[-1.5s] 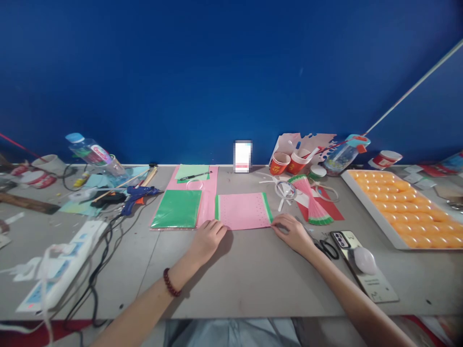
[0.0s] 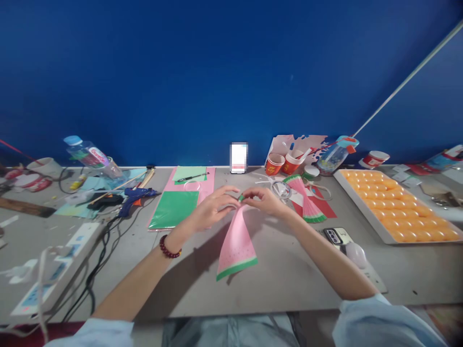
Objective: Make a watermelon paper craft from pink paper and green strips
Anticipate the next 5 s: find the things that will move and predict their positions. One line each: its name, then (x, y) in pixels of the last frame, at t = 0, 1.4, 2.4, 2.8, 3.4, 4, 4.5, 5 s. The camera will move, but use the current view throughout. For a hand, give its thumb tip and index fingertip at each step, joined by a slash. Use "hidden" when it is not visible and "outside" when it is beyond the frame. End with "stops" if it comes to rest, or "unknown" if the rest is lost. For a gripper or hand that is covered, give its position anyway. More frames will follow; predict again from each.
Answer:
pink paper sheet with green edge strips and seed dots: (237, 245) (244, 238) stops
left hand: (231, 205)/(240, 205) (220, 215)/(228, 217) (217, 225)/(220, 229) (218, 225)/(220, 230) (215, 226)/(221, 223) (215, 228)/(217, 234) (215, 228)/(217, 234) (248, 217)/(248, 220)
right hand: (243, 201)/(239, 198) (262, 214)/(258, 214) (266, 218)/(262, 220) (266, 219)/(263, 221) (268, 217)/(263, 218) (269, 222)/(264, 222) stops

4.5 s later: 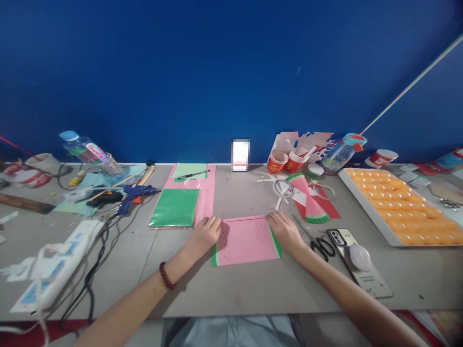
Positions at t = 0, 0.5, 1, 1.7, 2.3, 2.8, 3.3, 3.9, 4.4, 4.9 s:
left hand: (215, 227)/(218, 233) (250, 216)/(250, 220) (254, 219)/(257, 223) (266, 212)/(268, 212) (267, 215)/(266, 215) (264, 211)/(266, 216) (261, 210)/(264, 218) (260, 212)/(265, 218) (259, 210)/(264, 217) (256, 210)/(259, 219)
right hand: (271, 221)/(266, 223) (271, 221)/(264, 220) (273, 218)/(268, 215) (273, 212)/(270, 211) (271, 215)/(270, 214) (271, 212)/(270, 213) (268, 212)/(267, 211) (268, 211)/(267, 211) (270, 207)/(270, 210) (266, 211)/(264, 209)

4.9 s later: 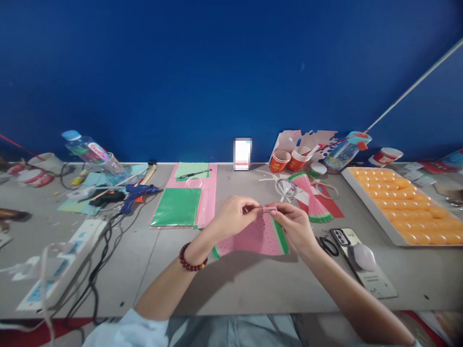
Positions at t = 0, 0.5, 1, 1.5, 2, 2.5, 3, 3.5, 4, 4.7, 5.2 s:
pink paper sheet with green edge strips and seed dots: (252, 235) (250, 233) (256, 238) (255, 239) (245, 235) (244, 228) (243, 230) (243, 231) (243, 228) (239, 233) (245, 234)
left hand: (259, 210)/(262, 219) (251, 217)/(254, 210) (217, 220)/(222, 222) (225, 219)/(228, 221) (230, 204)/(232, 199) (241, 195)/(245, 195) (239, 197)/(245, 198) (241, 200)/(245, 200) (241, 202)/(245, 203) (232, 200)/(235, 195) (234, 206)/(234, 203)
right hand: (270, 211)/(267, 208) (273, 203)/(271, 203) (273, 211)/(273, 208) (258, 215)/(254, 212) (241, 208)/(238, 208) (245, 199)/(247, 197) (244, 201)/(245, 200) (245, 202)/(246, 203) (246, 203)/(247, 205) (239, 208)/(238, 210) (238, 211)/(237, 215)

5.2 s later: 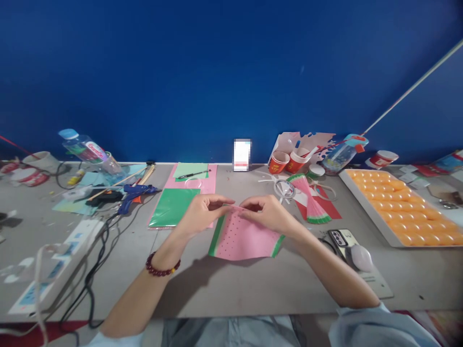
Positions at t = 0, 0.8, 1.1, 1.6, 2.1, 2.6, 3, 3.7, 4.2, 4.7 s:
pink paper sheet with green edge strips and seed dots: (245, 235) (241, 231) (240, 232) (239, 227) (241, 222) (243, 224) (244, 231) (243, 230) (245, 231) (239, 229)
left hand: (234, 207)/(234, 204) (240, 205)/(239, 201) (239, 202)/(239, 205) (238, 202)/(236, 208) (237, 210)/(240, 216) (234, 216)/(236, 225) (239, 214)/(241, 216) (236, 212)/(240, 220) (238, 210)/(243, 211) (232, 196)/(234, 200)
right hand: (238, 212)/(237, 216) (242, 205)/(240, 204) (242, 205)/(242, 206) (244, 204)/(241, 209) (248, 210)/(243, 216) (246, 214)/(241, 219) (249, 213)/(244, 218) (244, 215)/(241, 220) (247, 211)/(245, 217) (242, 209)/(240, 211)

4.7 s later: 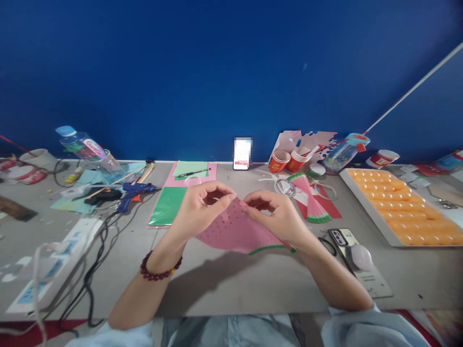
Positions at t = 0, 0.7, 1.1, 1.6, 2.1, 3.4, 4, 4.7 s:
left hand: (233, 196)/(235, 199) (236, 201)/(239, 205) (241, 206)/(243, 208) (238, 199)/(240, 203) (237, 194)/(239, 199) (233, 196)/(229, 202) (233, 202)/(234, 203) (231, 204)/(234, 207)

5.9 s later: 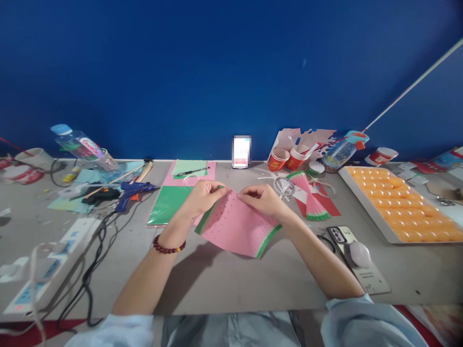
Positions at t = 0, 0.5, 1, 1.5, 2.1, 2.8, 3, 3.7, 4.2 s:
pink paper sheet with green edge strips and seed dots: (237, 225) (237, 224) (237, 224) (237, 226) (236, 221) (236, 216) (237, 217) (231, 213) (234, 216)
left hand: (232, 190)/(227, 200) (233, 188)/(227, 202) (232, 188)/(227, 201) (235, 192)/(228, 201) (230, 185)/(216, 200) (228, 183)/(230, 184) (230, 185)/(232, 187) (219, 178)/(221, 180) (231, 195)/(234, 201)

